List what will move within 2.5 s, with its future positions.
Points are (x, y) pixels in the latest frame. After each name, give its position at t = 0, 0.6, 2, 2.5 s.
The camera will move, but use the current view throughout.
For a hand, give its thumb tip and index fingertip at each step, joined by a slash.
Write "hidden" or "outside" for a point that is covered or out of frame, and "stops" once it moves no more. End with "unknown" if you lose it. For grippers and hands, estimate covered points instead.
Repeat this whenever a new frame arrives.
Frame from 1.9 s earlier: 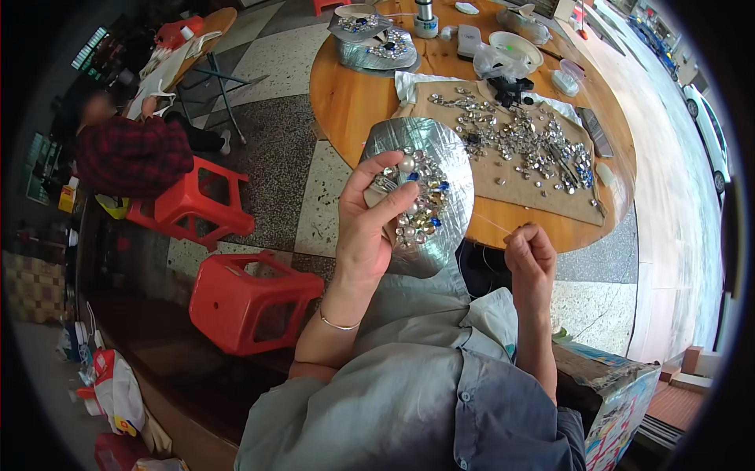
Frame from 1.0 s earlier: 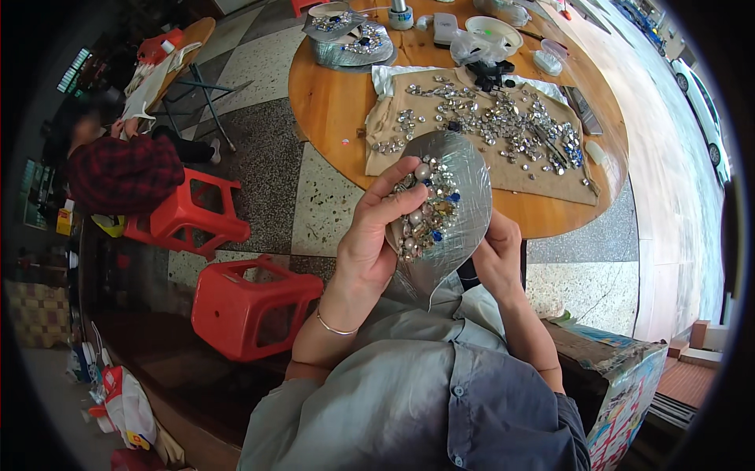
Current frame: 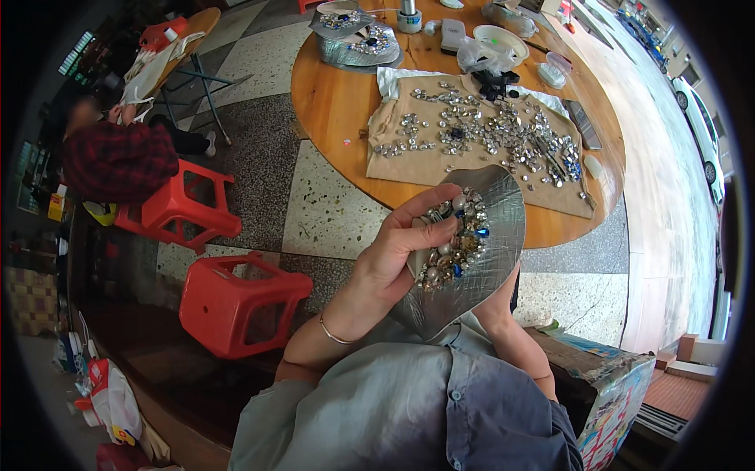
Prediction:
silver jeweled visor: (460, 245) (462, 246) (444, 238) (149, 204)
left hand: (446, 222)/(453, 188) (466, 239)/(457, 189) (451, 233)/(448, 201) (142, 202)/(131, 182)
right hand: (459, 253)/(469, 219) (476, 263)/(474, 253) (481, 240)/(478, 238) (674, 263)/(676, 249)

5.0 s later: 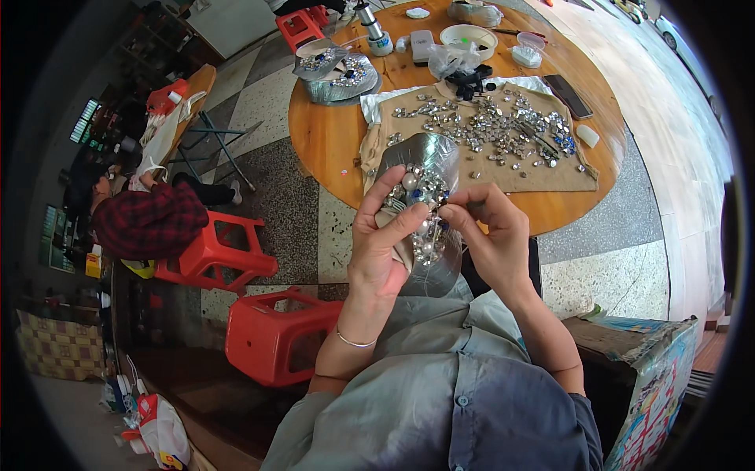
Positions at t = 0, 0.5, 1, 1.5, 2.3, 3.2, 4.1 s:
silver jeweled visor: (425, 214) (425, 214) (438, 216) (435, 221) (448, 217) (430, 214) (429, 235)
left hand: (421, 212)/(400, 168) (428, 213)/(404, 175) (432, 211)/(417, 176) (438, 222)/(417, 184) (450, 235)/(434, 186) (455, 227)/(438, 191) (433, 228)/(412, 184)
right hand: (451, 212)/(454, 202) (461, 215)/(460, 206) (468, 222)/(466, 212) (466, 222)/(475, 209) (471, 230)/(488, 213) (473, 227)/(477, 214) (457, 235)/(457, 224)

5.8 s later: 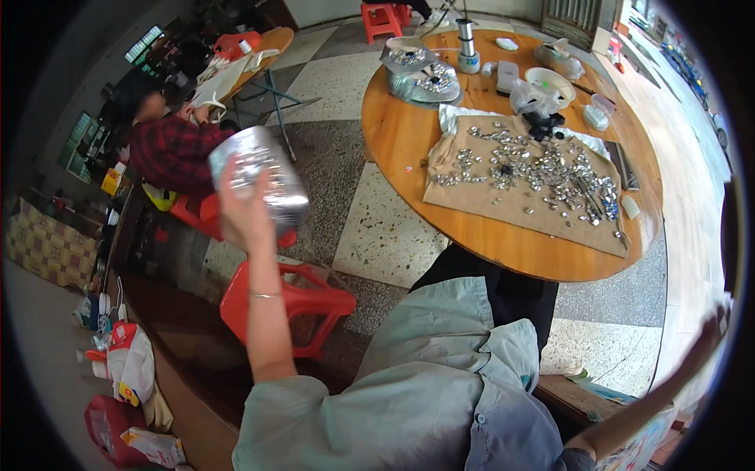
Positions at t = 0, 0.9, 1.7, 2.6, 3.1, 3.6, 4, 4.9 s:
silver jeweled visor: (262, 179) (463, 194) (473, 251) (398, 180) (202, 210) (271, 176) (489, 223) (509, 257)
left hand: (262, 173)/(234, 159) (485, 214)/(473, 174) (464, 272)/(451, 234) (377, 169)/(364, 132) (188, 197)/(190, 185) (249, 189)/(238, 158) (489, 236)/(485, 166) (509, 261)/(518, 205)

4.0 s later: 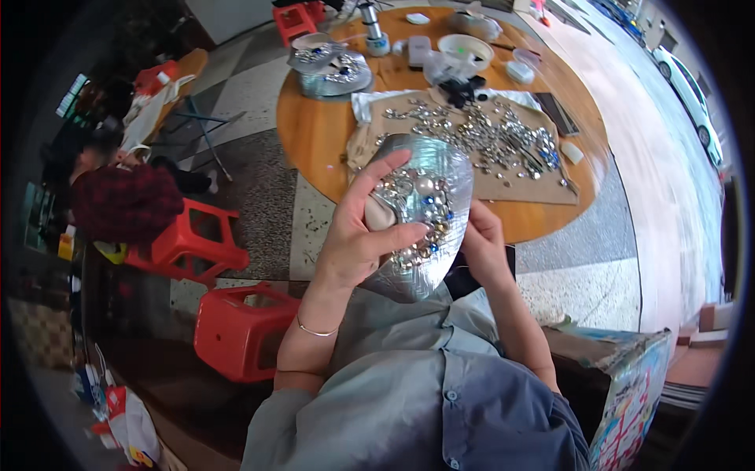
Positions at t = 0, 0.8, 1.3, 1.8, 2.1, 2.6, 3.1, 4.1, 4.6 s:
silver jeweled visor: (419, 215) (449, 245) (451, 250) (451, 256) (445, 254) (410, 243) (157, 255) (419, 274) (416, 273)
left hand: (421, 229)/(405, 154) (448, 250)/(450, 188) (445, 258)/(449, 199) (449, 260)/(459, 205) (439, 257)/(440, 203) (413, 260)/(403, 208) (158, 256)/(148, 241) (427, 280)/(431, 260) (407, 259)/(405, 241)
right hand: (457, 214)/(449, 206) (449, 250)/(451, 222) (453, 254)/(456, 226) (444, 259)/(452, 230) (437, 262)/(440, 235) (444, 233)/(446, 225) (711, 288)/(715, 283) (447, 159)/(449, 154) (459, 147)/(457, 149)

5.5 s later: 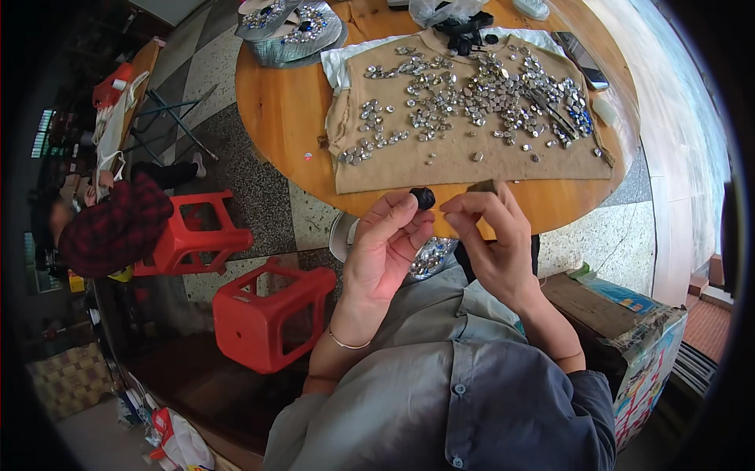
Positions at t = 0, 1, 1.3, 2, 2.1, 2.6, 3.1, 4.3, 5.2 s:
large dark gem: (422, 198) (429, 212) (433, 213) (436, 216) (435, 217) (437, 219) (445, 217) (450, 222) (454, 226)
left hand: (402, 203)/(411, 193) (406, 212)/(412, 203) (406, 213)/(413, 203) (411, 213)/(418, 205) (411, 212)/(419, 205) (416, 212)/(421, 209) (433, 217)/(433, 206) (444, 230)/(415, 196) (447, 234)/(440, 220)
right hand: (459, 211)/(458, 203) (459, 231)/(455, 223) (456, 232)/(454, 223) (456, 230)/(455, 226) (456, 230)/(455, 225) (458, 234)/(457, 228) (460, 233)/(462, 233) stops

